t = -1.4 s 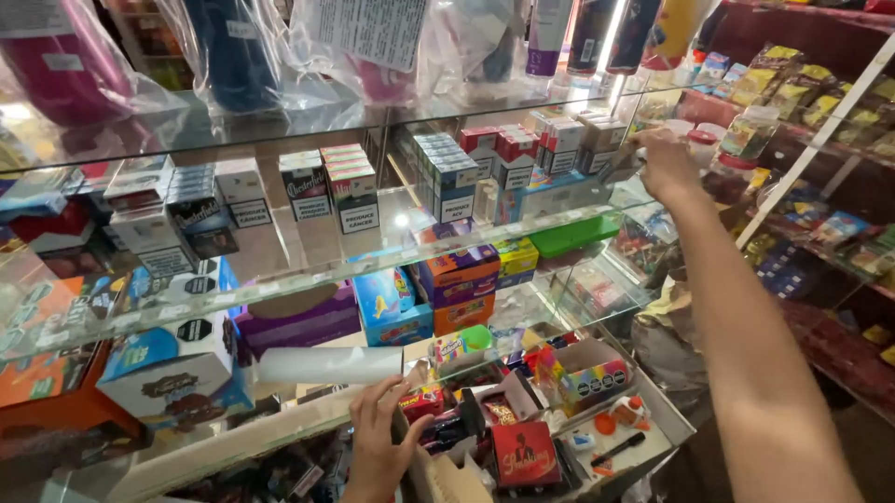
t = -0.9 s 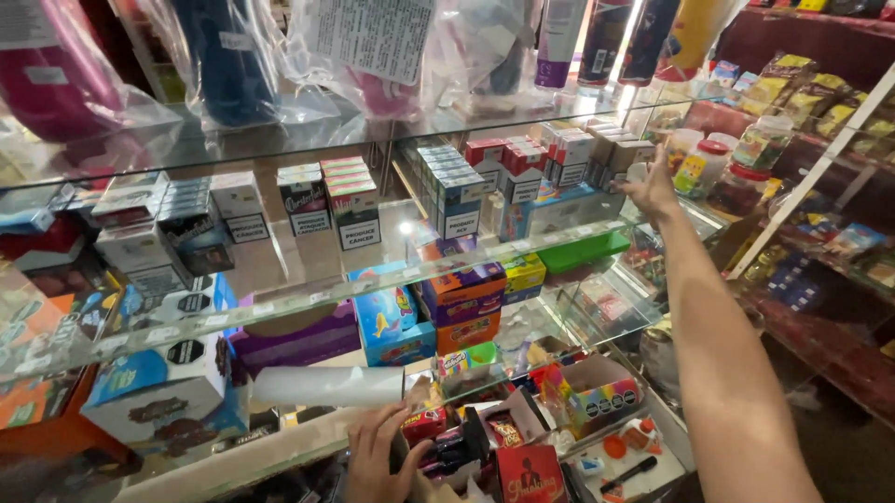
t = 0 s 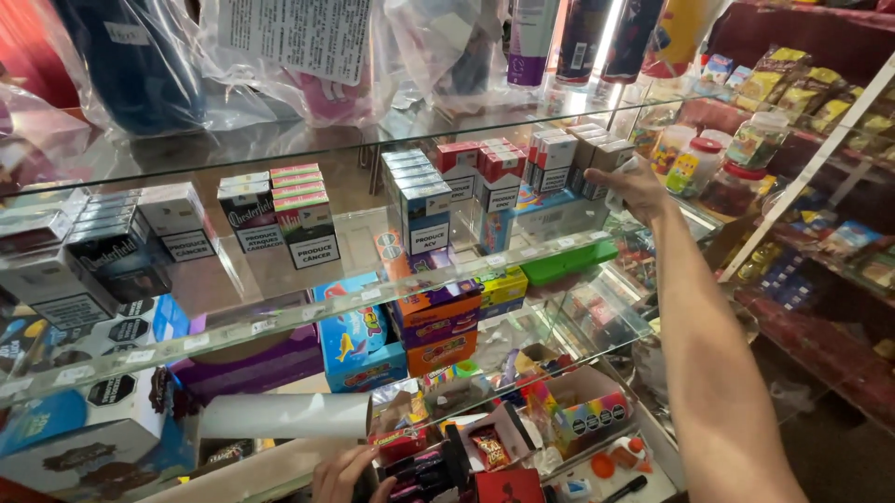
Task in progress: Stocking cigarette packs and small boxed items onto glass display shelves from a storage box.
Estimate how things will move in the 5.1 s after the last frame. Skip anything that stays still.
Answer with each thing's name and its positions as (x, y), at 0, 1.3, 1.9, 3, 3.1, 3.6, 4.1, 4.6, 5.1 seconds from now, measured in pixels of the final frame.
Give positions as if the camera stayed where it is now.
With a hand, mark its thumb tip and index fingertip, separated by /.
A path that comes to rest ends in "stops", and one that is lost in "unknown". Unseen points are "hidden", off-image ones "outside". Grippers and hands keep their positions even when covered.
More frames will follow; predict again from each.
white cleaning wipe: (621, 179) (589, 186) (560, 356) (284, 496) (275, 491) (287, 480) (316, 449) outside (294, 495)
pink and green Marlboro pack: hidden hidden hidden (324, 456) (323, 448) (315, 450) (288, 486) (273, 450) (291, 456)
left hand: (394, 475)/(373, 448) outside outside/(239, 498) (246, 478)/(304, 431) (259, 475)/(310, 431) (255, 483)/(296, 425) (270, 500)/(300, 455) (261, 474)/(286, 444) (310, 471)/(337, 446)
right hand: (585, 176)/(626, 185) (597, 193)/(594, 185) (557, 356)/(570, 351) outside outside outside/(262, 502) (311, 495)/(337, 431) outside outside/(299, 479)

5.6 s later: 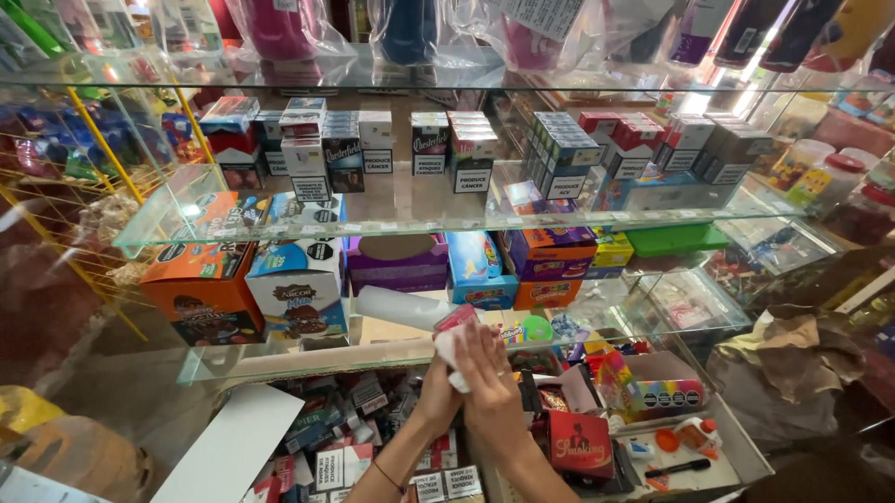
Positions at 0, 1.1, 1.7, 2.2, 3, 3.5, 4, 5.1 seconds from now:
white cleaning wipe: (450, 352) (460, 326) (480, 308) (467, 360) (510, 223) (501, 194) (491, 196) (498, 195)
pink and green Marlboro pack: (456, 326) hidden (461, 342) (432, 346) (490, 177) (486, 171) (477, 164) (480, 176)
left hand: (434, 331)/(479, 311) (459, 335)/(477, 317) (445, 342)/(479, 319) (424, 343)/(421, 312) (444, 349)/(439, 313) (463, 275)/(442, 241) (474, 195)/(451, 176) (422, 419)/(407, 424)
right hand: (477, 374)/(462, 338) (501, 359)/(464, 331) (496, 337)/(473, 310) (475, 378)/(467, 349) (495, 198)/(501, 190) (468, 199)/(495, 166) (463, 200)/(483, 182) (465, 193)/(502, 151)

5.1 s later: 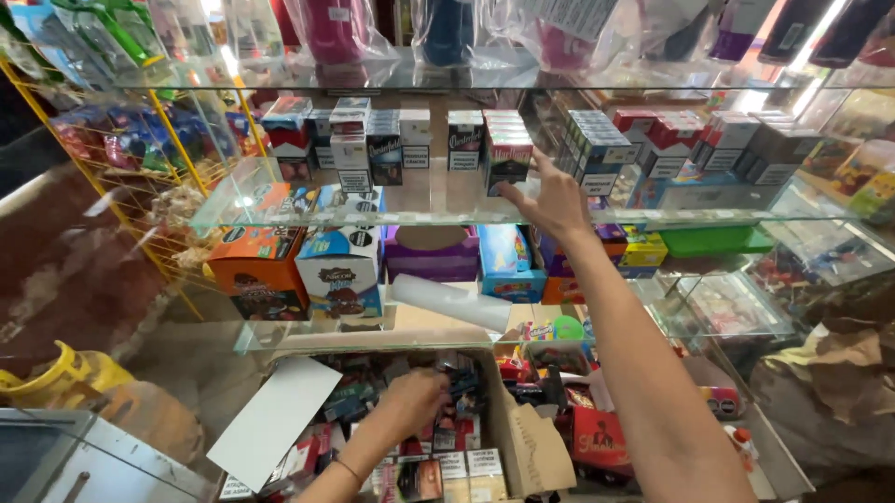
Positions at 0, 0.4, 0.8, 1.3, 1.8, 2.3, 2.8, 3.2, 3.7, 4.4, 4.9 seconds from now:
white cleaning wipe: (529, 189) (532, 193) (535, 199) (559, 258) (490, 298) (475, 304) (461, 325) (474, 284) (504, 288) (492, 334) (470, 316)
red and white Marlboro pack: hidden hidden hidden (460, 290) (466, 285) (466, 284) (479, 293) (481, 302) (483, 314) (466, 309) (470, 302)
left hand: (448, 399)/(434, 402) (405, 394)/(406, 393) (416, 386)/(417, 385) (452, 297)/(452, 286) (450, 298)/(463, 275) (456, 311)/(469, 297) (451, 310)/(485, 300) (475, 319)/(488, 289) (472, 312)/(492, 289) (460, 303)/(479, 292) (446, 308)/(483, 307)
right hand: (496, 186)/(534, 147) (501, 187)/(536, 144) (516, 188)/(542, 148) (564, 267)/(563, 244) (476, 338)/(464, 311) (496, 340)/(452, 318) (475, 351)/(445, 340) (476, 313)/(455, 298) (519, 308)/(493, 286) (506, 372)/(495, 344) (439, 395)/(442, 329)

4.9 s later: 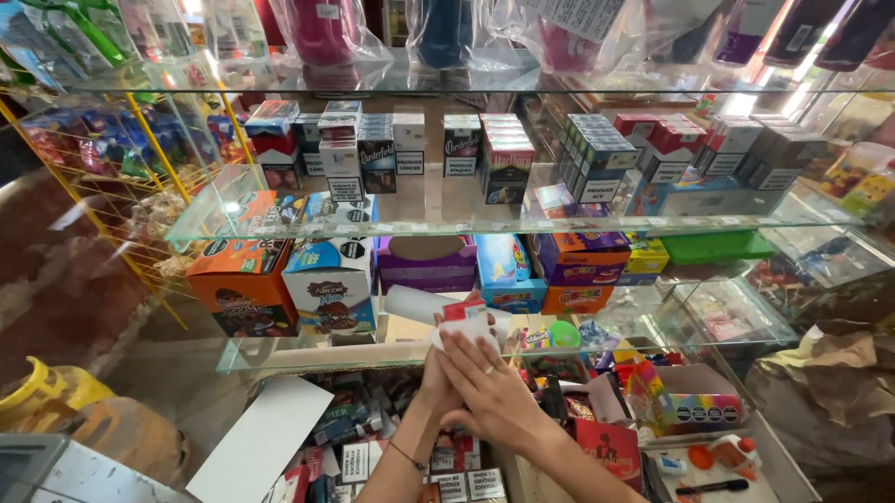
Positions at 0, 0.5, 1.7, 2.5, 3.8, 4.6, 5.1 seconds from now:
white cleaning wipe: (466, 333) (461, 320) hidden (680, 157) hidden (661, 182) (652, 206)
red and white Marlboro pack: (466, 316) (463, 307) (705, 172) (649, 150) (646, 142) (639, 144) (639, 144)
left hand: (439, 323)/(479, 321) (439, 320)/(478, 306) (466, 331)/(501, 300) (464, 321)/(509, 305) (471, 326)/(514, 311) (395, 412)/(400, 382) (373, 417)/(386, 416)
right hand: (434, 419)/(437, 348) (431, 387)/(435, 332) (668, 191)/(684, 188) (633, 178)/(655, 184) (621, 182)/(630, 164) (629, 171)/(635, 170) (656, 161)/(662, 169)

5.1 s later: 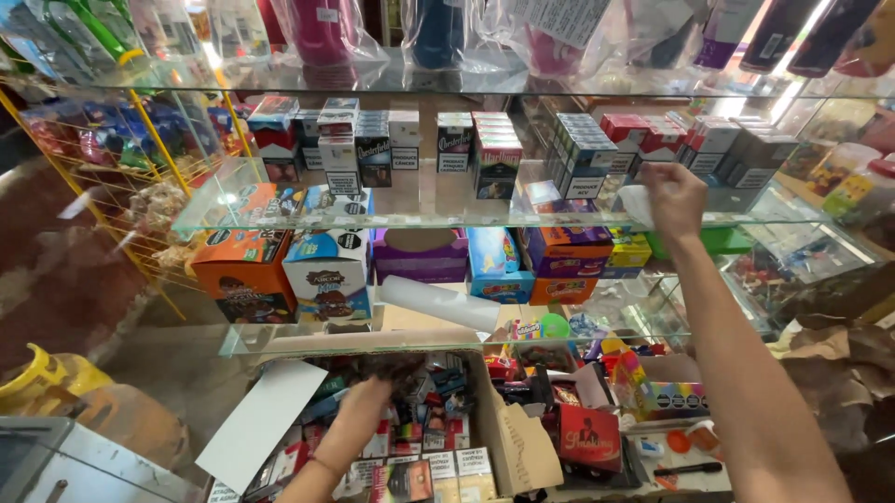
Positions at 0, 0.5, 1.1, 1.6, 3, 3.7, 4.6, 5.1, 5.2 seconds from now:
white cleaning wipe: (636, 204) (554, 324) (477, 321) (420, 366) (477, 327) (461, 328) (447, 377) (456, 318) (453, 318)
white and maroon cigarette pack: hidden (437, 304) (450, 328) (438, 322) (451, 331) (448, 328) (451, 334) (458, 337) (460, 338)
left hand: (371, 401)/(383, 400) (427, 313)/(418, 303) (431, 310)/(455, 293) (412, 307)/(445, 288) (426, 315)/(451, 291) (444, 326)/(454, 295) (431, 310)/(448, 295) (425, 315)/(464, 298) (415, 313)/(464, 297)
right hand: (641, 161)/(646, 169) (546, 323)/(549, 311) (491, 336)/(478, 314) (450, 371)/(421, 352) (497, 356)/(483, 324) (484, 337)/(464, 315) (490, 409)/(442, 377) (457, 352)/(445, 312) (435, 351)/(439, 312)

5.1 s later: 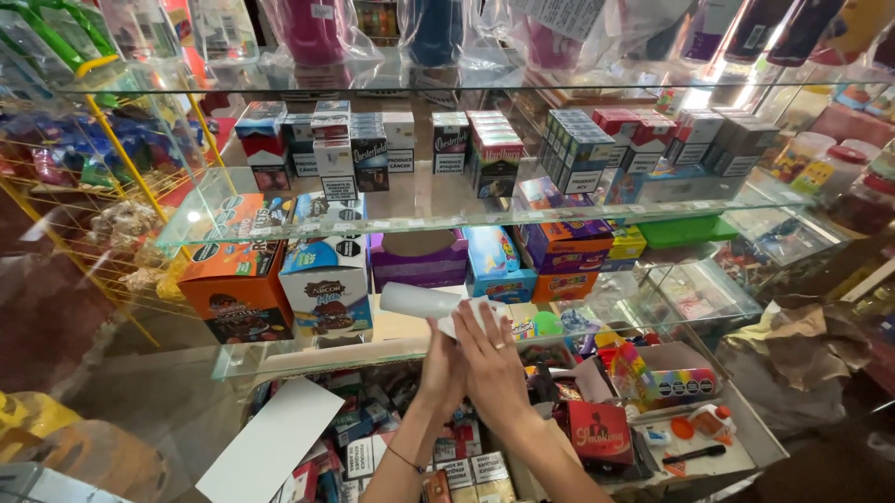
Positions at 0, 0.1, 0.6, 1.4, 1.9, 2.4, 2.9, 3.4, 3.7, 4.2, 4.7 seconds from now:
white cleaning wipe: (466, 319) (462, 318) (500, 336) (505, 375) (514, 371) (680, 218) (705, 172) (701, 165) (698, 162) (691, 160) (676, 148)
white and maroon cigarette pack: (468, 338) (470, 338) (480, 341) (479, 342) (490, 350) (670, 191) (695, 155) (691, 150) (688, 145) (682, 143) (684, 131)
left hand: (433, 317)/(470, 297) (423, 316)/(471, 296) (456, 333)/(469, 308) (487, 346)/(473, 318) (504, 368)/(489, 326) (497, 354)/(489, 318) (500, 350)/(497, 318) (501, 348)/(496, 318) (495, 342)/(489, 316) (491, 341)/(487, 321) (494, 343)/(489, 325)
right hand: (468, 353)/(455, 313) (446, 354)/(449, 313) (499, 343)/(499, 324) (502, 375)/(493, 364) (500, 375)/(506, 344) (658, 217)/(673, 206) (701, 185)/(711, 161) (696, 173)/(699, 167) (692, 172)/(698, 157) (687, 173)/(695, 173) (683, 161)/(683, 158)

